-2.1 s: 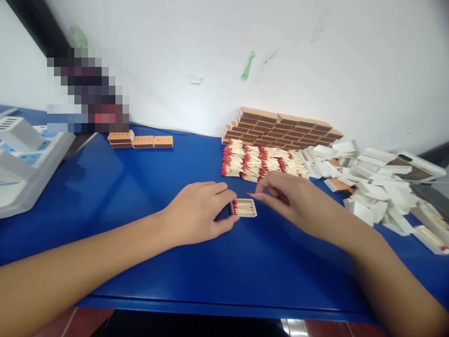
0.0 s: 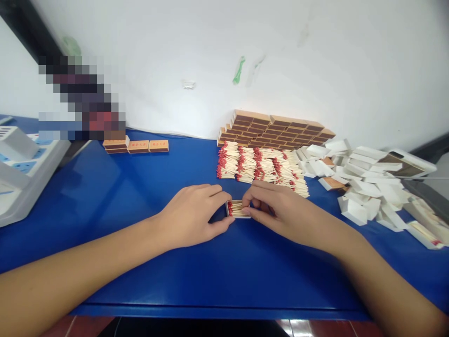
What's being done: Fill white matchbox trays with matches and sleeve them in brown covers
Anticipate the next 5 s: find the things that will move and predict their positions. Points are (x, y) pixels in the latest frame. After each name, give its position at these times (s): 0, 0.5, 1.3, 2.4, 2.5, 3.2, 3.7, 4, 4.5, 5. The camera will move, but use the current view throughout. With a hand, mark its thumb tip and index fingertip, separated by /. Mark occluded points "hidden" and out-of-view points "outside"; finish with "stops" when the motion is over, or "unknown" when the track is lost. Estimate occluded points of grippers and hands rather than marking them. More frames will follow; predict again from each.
white matchbox tray: (239, 209) (240, 208) (239, 209) (239, 208) (238, 207) (236, 202) (228, 175) (235, 170) stops
brown matchbox cover: (326, 134) (326, 134) (326, 134) (326, 134) (326, 134) (325, 122) (274, 148) (258, 164) stops
red-tipped match: hidden hidden hidden hidden (240, 199) (279, 200) stops
left hand: (231, 215)/(230, 205) (231, 215)/(229, 206) (232, 216)/(228, 207) (229, 214)/(228, 204) (229, 214)/(228, 203) (228, 209)/(226, 198) (222, 183)/(221, 168) (229, 184)/(224, 165) stops
right hand: (249, 208)/(250, 212) (243, 205)/(247, 209) (242, 205)/(241, 207) (247, 202)/(242, 207) (247, 202)/(244, 208) (313, 120)/(324, 128) (288, 138)/(282, 157) (268, 153)/(268, 170) (266, 158)/(266, 175) (267, 159)/(257, 152)

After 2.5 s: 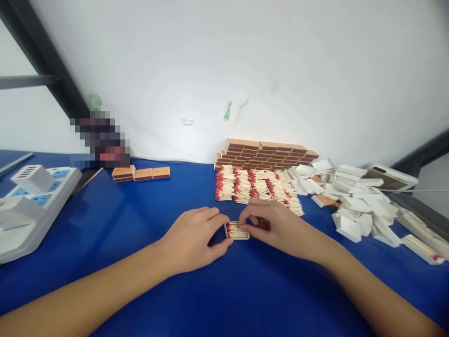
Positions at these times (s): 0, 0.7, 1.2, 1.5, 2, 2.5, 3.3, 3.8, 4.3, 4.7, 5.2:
white matchbox tray: (237, 230) (235, 226) (225, 200) (231, 196) (231, 193) (230, 193) hidden hidden hidden hidden hidden
brown matchbox cover: (311, 154) (308, 147) (264, 176) (252, 190) (251, 189) (249, 190) (234, 211) (164, 165) (143, 168) stops
red-tipped match: (237, 223) (270, 222) stops
left hand: (229, 237)/(228, 226) (228, 233)/(226, 221) (221, 208)/(219, 193) (226, 208)/(221, 191) (226, 207)/(220, 189) (227, 207)/(221, 189) (232, 230)/(229, 199) (162, 171)/(157, 163) (146, 170)/(135, 165) (148, 179)/(138, 164) unknown
right hand: (245, 225)/(243, 231) (297, 145)/(308, 152) (272, 169)/(271, 182) (258, 181)/(261, 194) (257, 185)/(260, 198) (257, 186)/(250, 178) (241, 210)/(223, 194) (250, 201)/(240, 200) (249, 202)/(243, 207) (248, 202)/(246, 209) (250, 202)/(248, 210)

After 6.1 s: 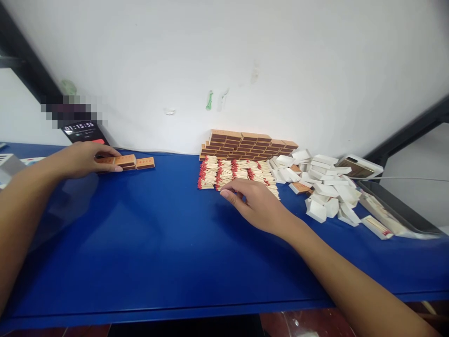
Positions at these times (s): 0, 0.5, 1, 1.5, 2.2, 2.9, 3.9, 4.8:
white matchbox tray: hidden hidden hidden (292, 162) (206, 212) (219, 215) (222, 224) (211, 215)
red-tipped match: (243, 206) (243, 206) (243, 206) (243, 206) hidden hidden (241, 207) (244, 197)
right hand: (222, 190)/(223, 198) (223, 190)/(224, 199) (241, 174)/(244, 184) (289, 161)/(288, 162) (219, 213)/(217, 220) (233, 200)/(234, 205) (246, 206)/(251, 211) (248, 196)/(251, 200)

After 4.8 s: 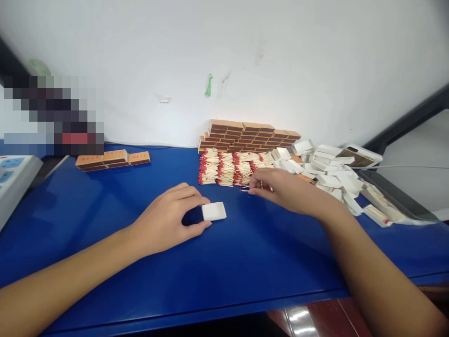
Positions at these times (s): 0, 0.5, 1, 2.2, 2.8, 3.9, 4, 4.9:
red-tipped match: (248, 191) (250, 187) (250, 186) (249, 186) (213, 212) (212, 221) stops
red-tipped match: hidden hidden hidden hidden hidden (251, 182) (252, 183) (224, 200)
right hand: (251, 190)/(255, 194) (258, 185)/(260, 190) (257, 185)/(257, 190) (252, 185)/(255, 189) (220, 211)/(219, 214) (253, 182)/(255, 185) (253, 182)/(255, 185) (228, 202)/(234, 204)

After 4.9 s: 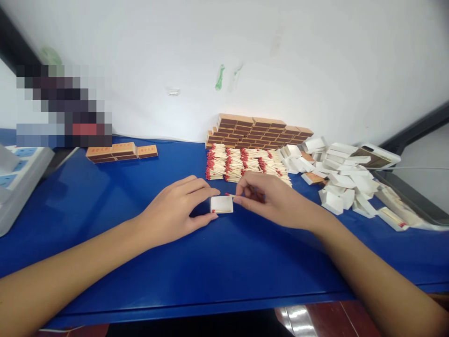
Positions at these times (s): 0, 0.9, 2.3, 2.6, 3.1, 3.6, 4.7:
red-tipped match: (232, 196) (221, 209) hidden hidden hidden hidden hidden
red-tipped match: hidden hidden (254, 183) (255, 182) (255, 183) (228, 205) hidden
right hand: (236, 198)/(242, 200) (228, 209)/(228, 212) (260, 181)/(262, 186) (260, 180)/(261, 185) (264, 185)/(263, 187) (237, 209)/(236, 208) (266, 181)/(263, 184)

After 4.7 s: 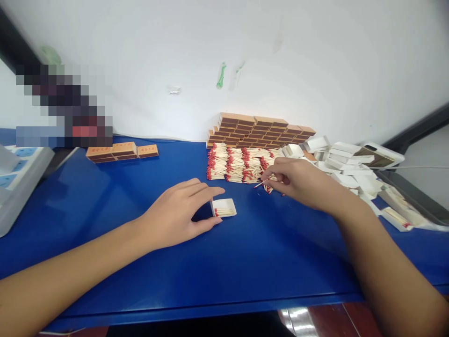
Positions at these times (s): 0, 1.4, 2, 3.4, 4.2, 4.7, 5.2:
red-tipped match: (261, 183) (233, 199) (226, 209) hidden hidden hidden hidden
red-tipped match: hidden hidden hidden (235, 187) (235, 191) (235, 193) (224, 208)
right hand: (268, 180)/(265, 184) (243, 198)/(243, 201) (237, 199)/(234, 201) (240, 187)/(241, 190) (242, 190)/(244, 193) (242, 192)/(245, 196) (233, 204)/(234, 207)

